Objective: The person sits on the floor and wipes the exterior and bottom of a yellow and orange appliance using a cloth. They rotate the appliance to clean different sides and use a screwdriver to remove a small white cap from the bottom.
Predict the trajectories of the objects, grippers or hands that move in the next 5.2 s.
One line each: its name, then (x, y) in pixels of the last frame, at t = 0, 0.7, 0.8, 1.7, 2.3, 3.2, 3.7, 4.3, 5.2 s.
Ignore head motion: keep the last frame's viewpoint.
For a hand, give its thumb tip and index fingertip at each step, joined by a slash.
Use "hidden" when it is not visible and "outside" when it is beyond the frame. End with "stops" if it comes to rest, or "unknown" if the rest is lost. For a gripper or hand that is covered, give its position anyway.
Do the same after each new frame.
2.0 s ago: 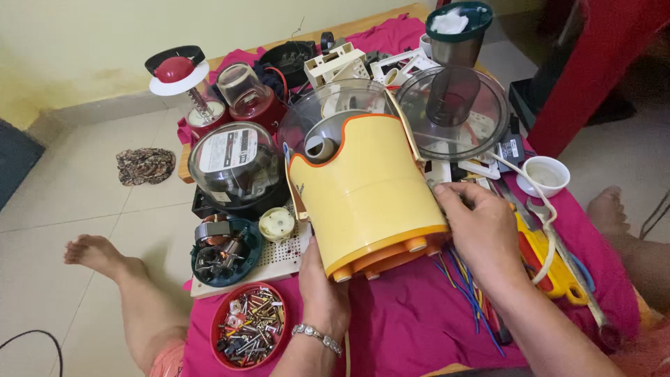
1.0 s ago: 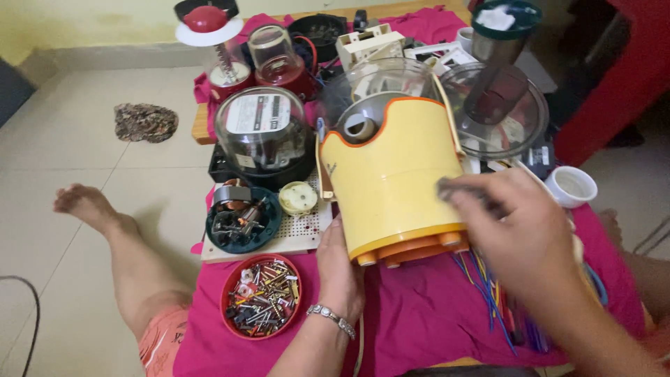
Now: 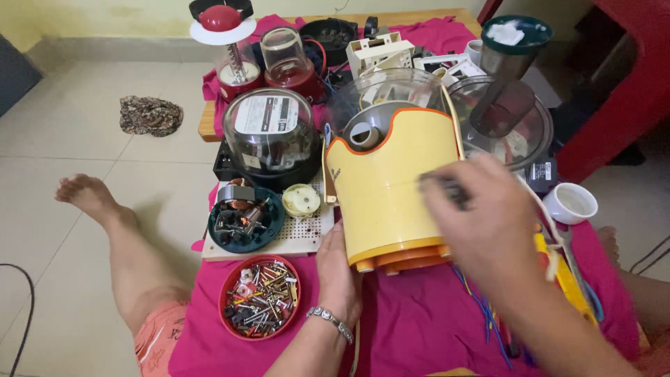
small grey cleaning cloth: (446, 188) (445, 186) (402, 193) (482, 196) (472, 212) (358, 237) (487, 223) (444, 243) (494, 233)
right hand: (427, 186)/(436, 180) (427, 186)/(434, 181) (388, 196)/(396, 192) (466, 200)/(457, 184) (462, 221)/(456, 210) (360, 248)/(352, 231) (470, 232)/(485, 224) (430, 265)/(430, 248) (473, 228)/(477, 224)

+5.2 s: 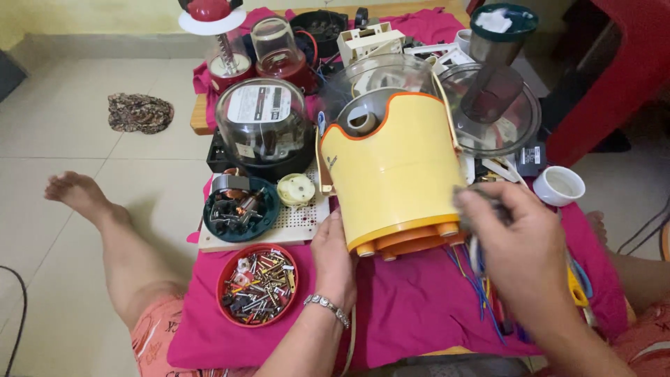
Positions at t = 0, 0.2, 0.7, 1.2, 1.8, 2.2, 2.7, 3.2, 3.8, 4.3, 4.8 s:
yellow and orange juicer body: (390, 165) (393, 166) (395, 166) (390, 165) (397, 166) (400, 166) (397, 144) (395, 155) (400, 151) stops
small grey cleaning cloth: (486, 204) (482, 205) (489, 171) (457, 165) (479, 204) (482, 198) (487, 188) (492, 177) (471, 169) (458, 152) (449, 150)
left hand: (336, 214)/(347, 208) (340, 212)/(350, 206) (336, 185)/(366, 189) (336, 184)/(357, 191) (332, 173)/(342, 181) (364, 175)/(352, 173) (334, 175)/(372, 171) (334, 179)/(351, 189) (402, 174)/(332, 147) stops
right hand: (466, 199)/(470, 197) (482, 189)/(479, 200) (470, 167)/(474, 163) (435, 160)/(441, 159) (481, 191)/(467, 205) (471, 182)/(450, 192) (485, 157)/(469, 155) (478, 174)/(468, 169) (475, 149)/(473, 153) (463, 150)/(454, 138) (455, 149)/(454, 143)

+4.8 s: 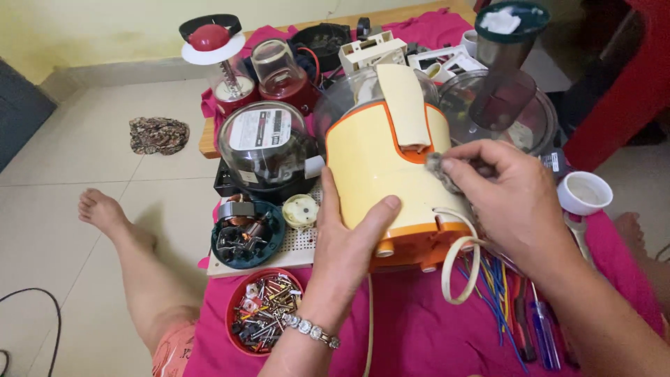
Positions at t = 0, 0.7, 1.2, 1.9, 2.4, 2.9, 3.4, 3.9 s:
small grey cleaning cloth: (446, 171) (467, 181) (442, 170) (453, 173) (470, 177) (472, 177) (402, 175) (477, 177)
left hand: (390, 205)/(323, 174) (392, 205)/(320, 176) (406, 207)/(323, 175) (398, 204)/(318, 174) (391, 204)/(319, 175) (388, 206)/(320, 176) (396, 204)/(319, 177) (390, 205)/(318, 177)
right hand: (452, 170)/(451, 162) (473, 179)/(467, 173) (444, 169)/(437, 160) (447, 172)/(445, 172) (446, 179)/(448, 172) (448, 177)/(451, 178) (376, 187)/(381, 183) (451, 182)/(450, 177)

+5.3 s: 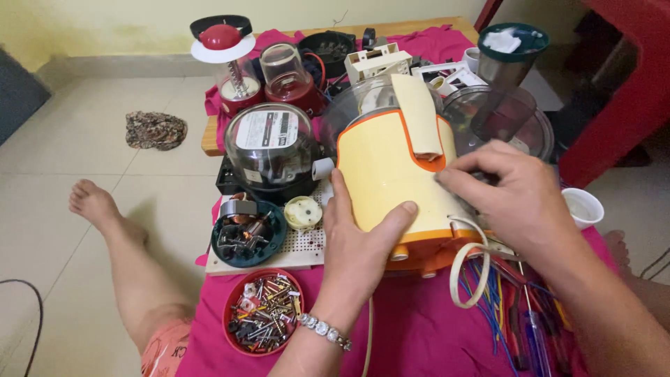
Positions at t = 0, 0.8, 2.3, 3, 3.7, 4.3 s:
small grey cleaning cloth: (466, 178) (451, 197) (439, 193) (437, 202) (405, 190) (434, 199)
left hand: (408, 210)/(331, 178) (391, 201)/(342, 174) (390, 203)/(339, 175) (361, 205)/(345, 174) (367, 205)/(348, 173) (367, 203)/(348, 169)
right hand: (447, 180)/(451, 176) (436, 199)/(435, 189) (426, 195)/(436, 193) (416, 205)/(423, 201) (391, 193)/(396, 193) (412, 205)/(418, 199)

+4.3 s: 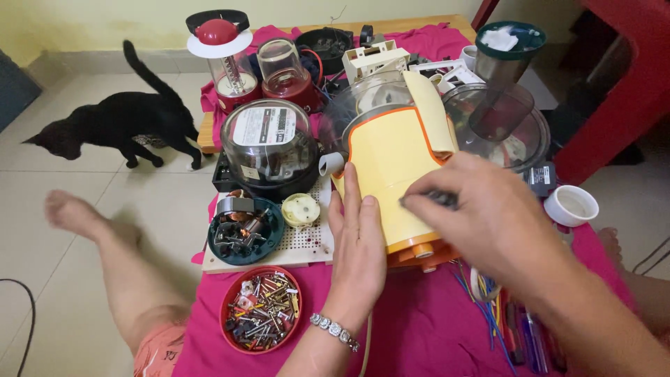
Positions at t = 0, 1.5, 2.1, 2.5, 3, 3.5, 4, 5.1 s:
yellow and orange juicer body: (404, 173) (405, 174) (397, 178) (399, 176) (396, 175) stops
small grey cleaning cloth: (434, 199) hidden (495, 225) (489, 215) (455, 210) (476, 223) (464, 232) (461, 238)
white power cord: (482, 287) (482, 287) (482, 287) (482, 287) (482, 287) (482, 287) (425, 261) (415, 266)
left hand: (367, 202)/(347, 168) (362, 203)/(342, 169) (342, 199)/(332, 172) (399, 197)/(329, 173) (390, 198)/(326, 171) (383, 193)/(322, 169) (388, 191)/(325, 169) (382, 196)/(327, 172)
right hand: (413, 205)/(418, 198) (487, 225)/(479, 222) (487, 228)/(485, 216) (483, 225)/(476, 207) (455, 218)/(447, 209) (480, 221)/(465, 214) (464, 249)/(463, 232) (446, 254)/(448, 231)

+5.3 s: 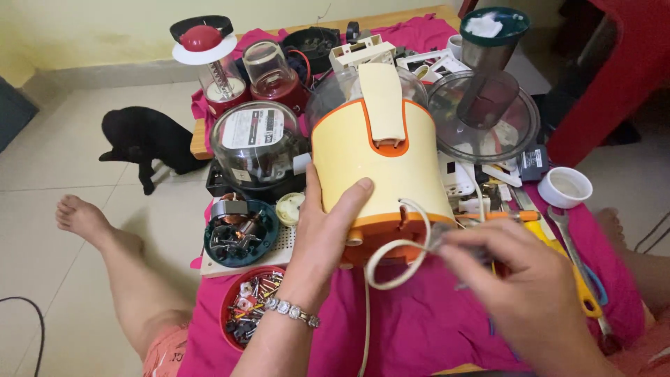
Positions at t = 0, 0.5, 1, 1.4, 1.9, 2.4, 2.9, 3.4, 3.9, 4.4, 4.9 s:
small grey cleaning cloth: (456, 245) (470, 263) (410, 122) (419, 144) (401, 167) (404, 174) (398, 182) (406, 169) (403, 179) (391, 146) (384, 135)
white power cord: (400, 253) (418, 271) (399, 177) (351, 156) (355, 127) (364, 109) (363, 114) (363, 111) (355, 116) (343, 105) (347, 99)
left hand: (364, 187)/(313, 167) (374, 189)/(325, 150) (375, 152)/(397, 145) (310, 126)/(318, 128) (320, 103)/(326, 106) (338, 91)/(360, 96) (359, 98)/(370, 103) (361, 94)/(372, 100) (353, 95)/(358, 107) (356, 97)/(357, 104) (357, 99)/(365, 104)
right hand: (449, 261)/(446, 246) (459, 290)/(448, 245) (394, 137)/(393, 111) (415, 138)/(412, 117) (405, 188)/(392, 153) (388, 167)/(395, 163) (388, 205)/(401, 172) (392, 173)/(409, 160) (391, 196)/(400, 177) (375, 159)/(383, 146) (376, 133)/(387, 133)

